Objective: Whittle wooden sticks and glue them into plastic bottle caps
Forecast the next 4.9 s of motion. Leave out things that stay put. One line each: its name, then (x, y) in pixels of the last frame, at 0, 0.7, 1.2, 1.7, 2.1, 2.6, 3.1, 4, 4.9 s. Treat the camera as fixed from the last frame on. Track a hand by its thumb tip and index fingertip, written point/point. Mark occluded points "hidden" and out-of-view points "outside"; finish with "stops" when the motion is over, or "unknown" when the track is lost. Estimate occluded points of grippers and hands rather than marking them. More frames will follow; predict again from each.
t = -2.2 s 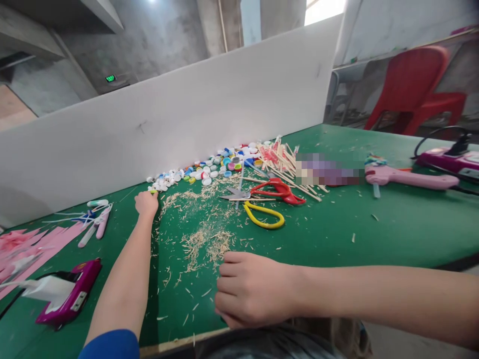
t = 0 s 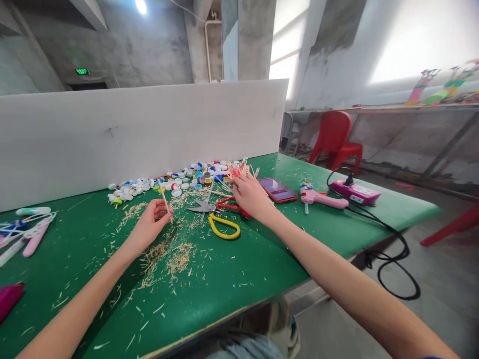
thin wooden stick: (165, 200) (160, 209) (162, 210) (161, 209) (160, 209) (165, 211) stops
red utility knife: (230, 204) (230, 204) (230, 204) (230, 204) (235, 203) (220, 185) (176, 226) (170, 225) (160, 226)
left hand: (174, 211)/(169, 206) (165, 205)/(163, 205) (166, 206)/(164, 206) stops
right hand: (234, 186)/(230, 186) (234, 204)/(237, 199) unknown

